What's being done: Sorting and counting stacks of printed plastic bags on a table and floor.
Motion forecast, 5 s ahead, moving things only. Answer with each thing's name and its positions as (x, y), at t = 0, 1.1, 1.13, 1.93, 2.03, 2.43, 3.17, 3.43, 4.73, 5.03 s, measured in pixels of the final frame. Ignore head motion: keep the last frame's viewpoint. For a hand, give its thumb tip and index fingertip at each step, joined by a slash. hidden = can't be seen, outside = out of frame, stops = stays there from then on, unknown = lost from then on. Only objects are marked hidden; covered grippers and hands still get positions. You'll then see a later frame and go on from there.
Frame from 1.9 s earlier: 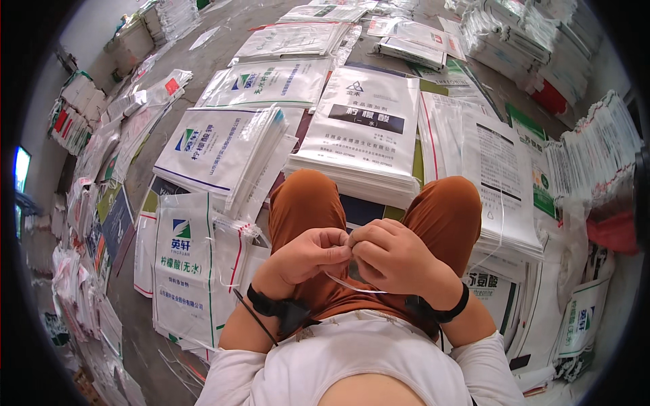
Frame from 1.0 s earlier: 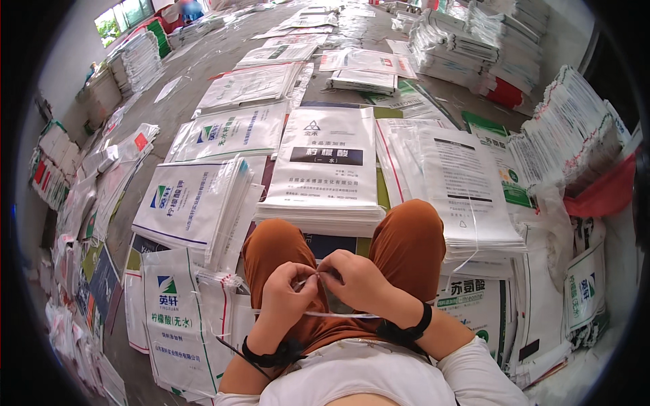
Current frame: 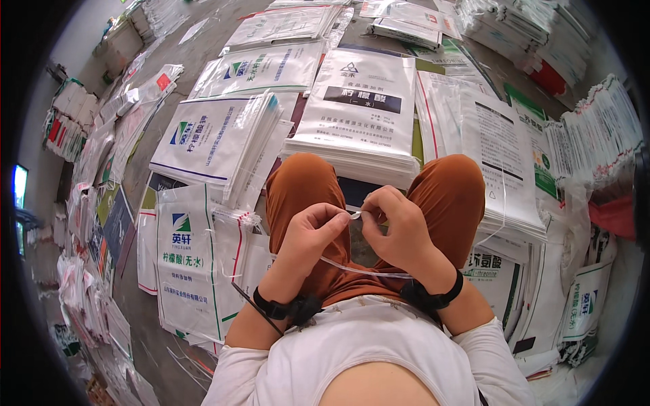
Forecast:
thin white plastic tying strip: (361, 271) (325, 251) (328, 250) (377, 216) (379, 217) (360, 237) (354, 227) (347, 223) (346, 225) (330, 234)
left hand: (344, 217)/(347, 219) (328, 206)/(331, 209) (325, 201)/(329, 205) (311, 234)/(315, 240) (312, 235)/(315, 242) (262, 258)/(281, 272) (258, 217)/(268, 239) (247, 218)/(258, 236) (294, 238)/(322, 221) (270, 208)/(298, 211)
right hand: (366, 216)/(369, 210) (340, 244)/(338, 237) (337, 250)/(336, 244) (473, 189)/(452, 203) (476, 188)/(455, 201) (439, 192)/(419, 209) (445, 193)/(427, 213) (428, 215)/(414, 232) (373, 248)/(374, 248) (369, 257)/(373, 251)

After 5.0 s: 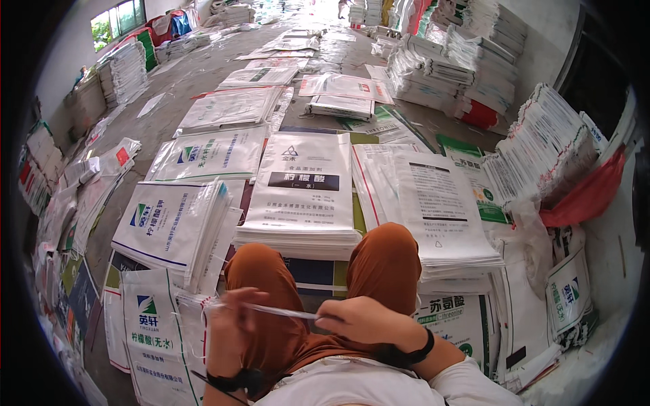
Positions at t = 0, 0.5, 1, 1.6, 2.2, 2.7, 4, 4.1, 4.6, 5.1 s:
thin white plastic tying strip: (282, 312) (285, 323) (274, 313) (293, 291) (262, 249) (202, 225) (257, 249) (266, 265) (232, 271) (217, 235)
stack of white bags with black label band: (303, 190) (303, 190) (303, 190) (303, 190) (303, 190) (303, 190) (303, 190) (303, 190) (300, 203) (299, 202)
left hand: (228, 294)/(252, 295) (267, 311)/(292, 304) (152, 304)/(164, 305) (145, 309)/(152, 309) (79, 199)/(83, 197) (125, 150)/(132, 153) (251, 242)/(267, 246) (254, 252)/(265, 255) (252, 269)/(258, 266) (250, 252)/(259, 248)
right hand: (320, 325)/(324, 320) (306, 327)/(306, 320) (370, 306)/(369, 305) (413, 260)/(403, 264) (412, 246)/(403, 248) (285, 244)/(284, 252) (263, 254)/(261, 262) (274, 268)/(271, 275) (305, 272)/(301, 277) (312, 266)/(309, 265)

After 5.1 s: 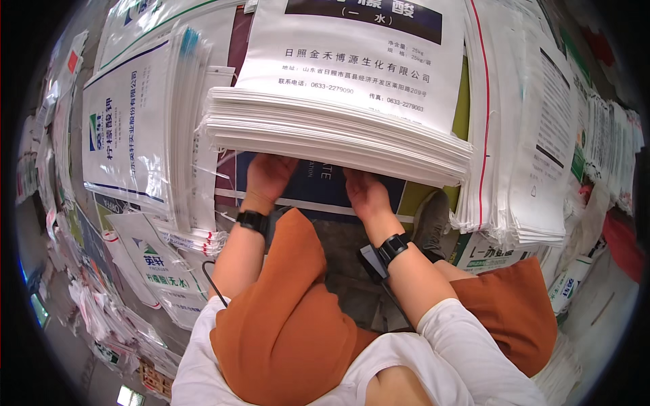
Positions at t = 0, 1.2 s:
thin white plastic tying strip: (198, 130) (224, 118)
left hand: (263, 144)/(279, 134) (217, 105)/(229, 113)
right hand: (370, 165)/(364, 160) (479, 154)/(474, 156)

